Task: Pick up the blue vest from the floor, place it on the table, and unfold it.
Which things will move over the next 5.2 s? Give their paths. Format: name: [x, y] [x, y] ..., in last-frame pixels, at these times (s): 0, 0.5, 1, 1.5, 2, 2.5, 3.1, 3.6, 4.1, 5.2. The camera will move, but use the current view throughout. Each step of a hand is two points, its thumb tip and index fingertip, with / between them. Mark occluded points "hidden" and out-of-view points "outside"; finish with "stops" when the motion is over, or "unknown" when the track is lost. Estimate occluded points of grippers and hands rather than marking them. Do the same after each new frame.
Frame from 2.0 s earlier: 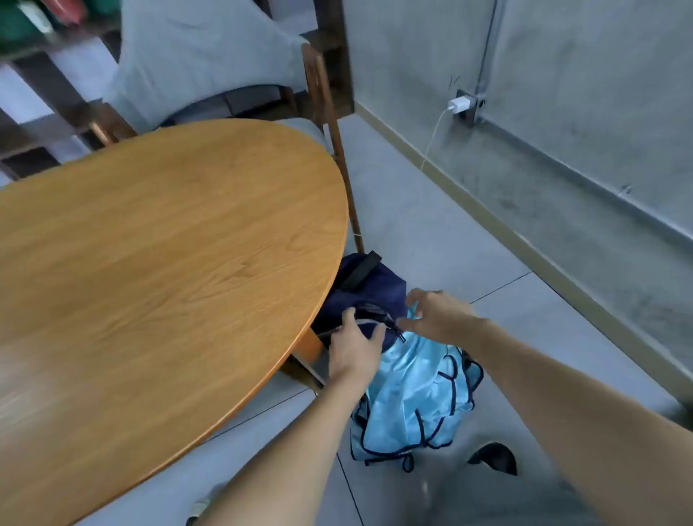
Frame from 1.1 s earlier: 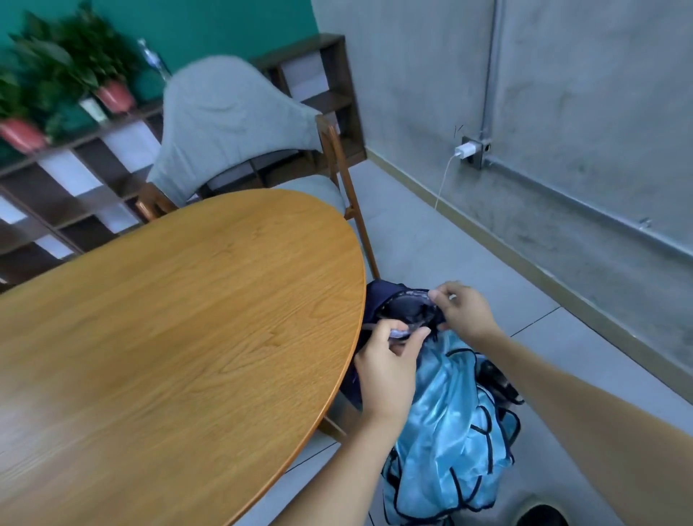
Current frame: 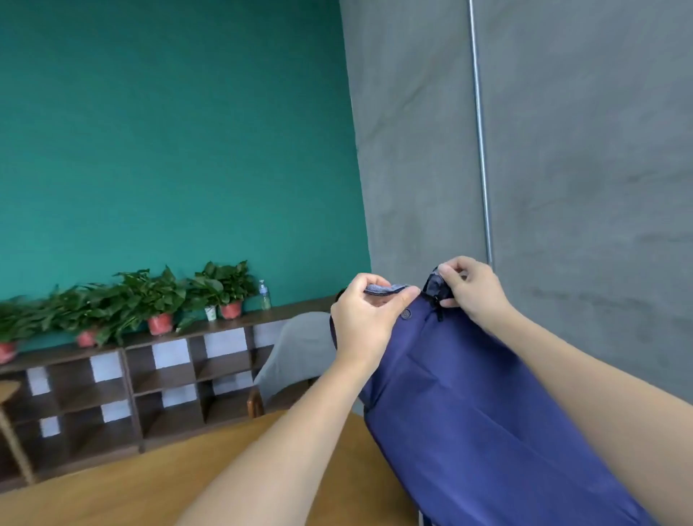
navy blue backpack: [476, 423] [21, 403] outside outside outside outside outside outside outside outside
left hand: [416, 290]/[388, 293] [36, 237]/outside outside outside outside outside outside outside outside outside
right hand: [442, 268]/[441, 278] [147, 178]/[141, 192] [180, 478]/[173, 499] [183, 504]/outside outside outside [109, 478]/[108, 494] [125, 434]/[115, 450] outside outside

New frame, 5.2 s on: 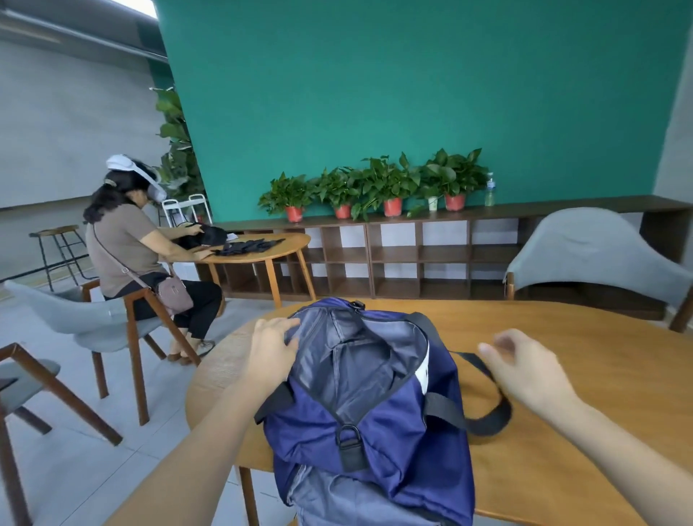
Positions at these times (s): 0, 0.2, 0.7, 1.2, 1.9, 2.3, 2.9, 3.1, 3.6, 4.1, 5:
navy blue backpack: [368, 412] [365, 416] [362, 412] [299, 343] [311, 392] [316, 392] [317, 387] [314, 382] [302, 361] stops
left hand: [292, 337]/[296, 319] [301, 332]/[296, 312] [291, 337]/[278, 302] [241, 295]/[215, 246] [271, 335]/[254, 300] [285, 333]/[279, 308] [294, 345]/[263, 326] [296, 337]/[275, 326] [440, 365]/[425, 346] outside outside
right hand: [480, 346]/[493, 346] [384, 358]/[398, 342] [381, 374]/[404, 362] [321, 294]/[352, 274] [320, 343]/[352, 322] [295, 343]/[309, 316] [315, 324]/[330, 304] [318, 327]/[321, 312] [458, 387]/[460, 371] outside outside

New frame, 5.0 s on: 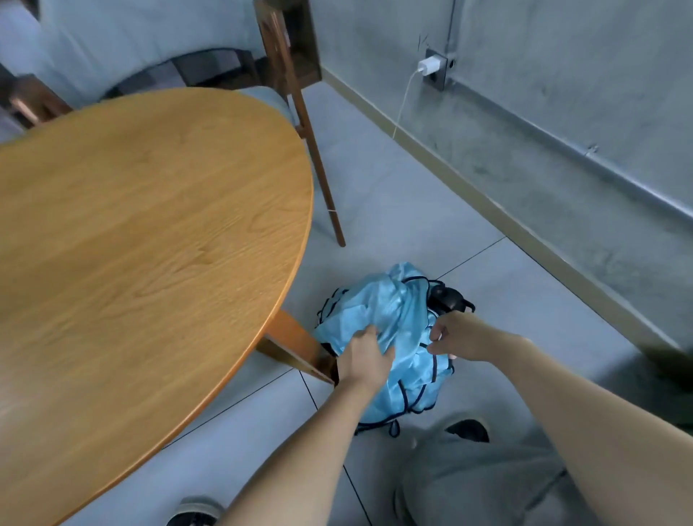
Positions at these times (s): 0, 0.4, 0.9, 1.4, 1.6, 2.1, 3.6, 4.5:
light blue vest with black trim: [390, 331] [396, 327] [401, 347] [382, 405] outside hidden hidden hidden
left hand: [392, 343]/[377, 329] [384, 339]/[382, 332] [388, 258]/[391, 262] [291, 144]/[309, 155] outside unknown
right hand: [432, 349]/[438, 344] [440, 347]/[451, 346] [415, 343]/[422, 288] [460, 281]/[450, 281] [461, 188]/[440, 185] unknown

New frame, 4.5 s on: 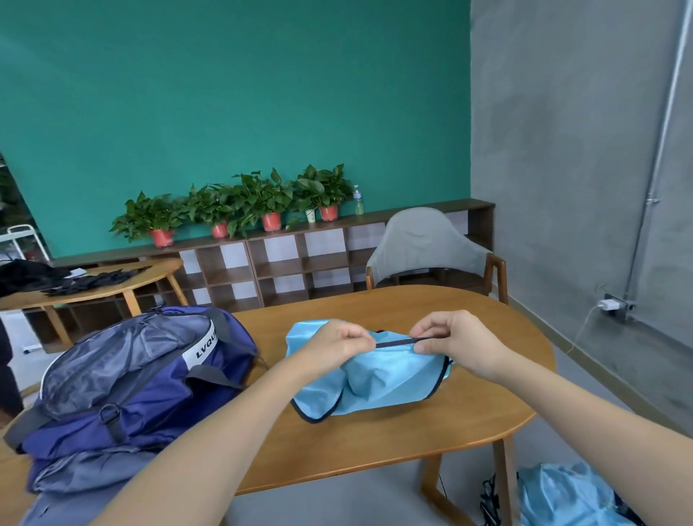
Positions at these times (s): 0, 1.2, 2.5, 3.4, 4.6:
light blue vest with black trim: [374, 374] [331, 366] [333, 296] [326, 189] [351, 339]
left hand: [374, 344]/[378, 352] [327, 301]/[326, 303] [241, 199]/[238, 206] [237, 120]/[232, 121] [287, 314]/[281, 318]
right hand: [415, 349]/[411, 338] [347, 336]/[348, 330] [391, 229]/[398, 238] [390, 77]/[394, 86] [393, 293]/[395, 299]

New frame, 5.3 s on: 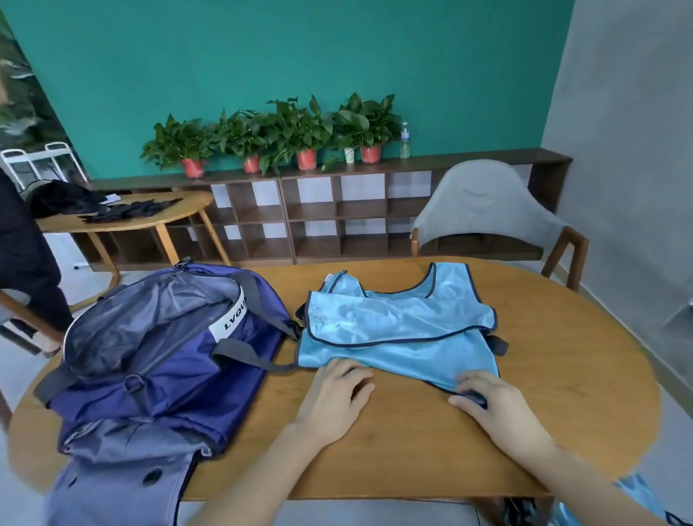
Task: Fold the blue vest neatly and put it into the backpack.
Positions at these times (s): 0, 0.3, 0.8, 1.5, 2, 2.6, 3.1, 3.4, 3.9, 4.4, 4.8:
light blue vest with black trim: [401, 331] [400, 332] [401, 337] [405, 355] [403, 368] [408, 362] [404, 362] [404, 359] [413, 363] [424, 371] [421, 379]
left hand: [372, 382]/[373, 371] [433, 411]/[422, 379] [403, 391]/[406, 385] [311, 433]/[317, 430] [334, 445]/[337, 445] [387, 352]/[380, 339] [350, 346]/[372, 327] [361, 325]/[364, 323] [322, 325]/[328, 317] [308, 415]/[333, 410] [347, 486]/[342, 434]
right hand: [449, 402]/[453, 399] [471, 400]/[467, 399] [491, 394]/[486, 394] [530, 408]/[519, 405] [468, 385]/[466, 386] [430, 346]/[428, 336] [405, 348]/[414, 338] [396, 348]/[403, 338] [472, 331]/[465, 331] [568, 411]/[531, 410] [513, 487]/[494, 437]

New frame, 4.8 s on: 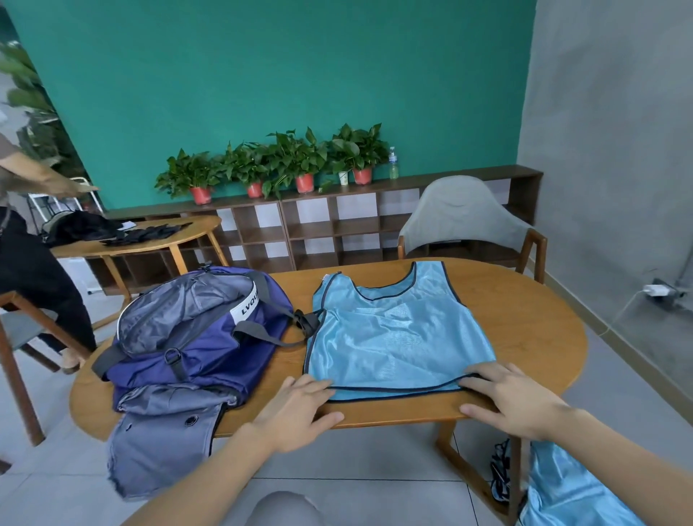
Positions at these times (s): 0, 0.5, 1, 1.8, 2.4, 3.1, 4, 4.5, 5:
light blue vest with black trim: [395, 334] [399, 346] [407, 312] [428, 217] [430, 236] [416, 281] [372, 140] [393, 297] [423, 349]
left hand: [342, 412]/[338, 383] [336, 415]/[331, 421] [314, 286]/[318, 283] outside [269, 93]/[255, 69] [319, 191]/[323, 187] [282, 79]/[277, 81] [317, 340]/[319, 341] [330, 320]/[334, 324]
right hand: [464, 405]/[454, 378] [470, 409]/[480, 419] [506, 294]/[501, 288] outside [617, 54]/[623, 27] [501, 185]/[502, 184] [467, 64]/[466, 65] [485, 323]/[495, 331] [496, 313]/[503, 318]

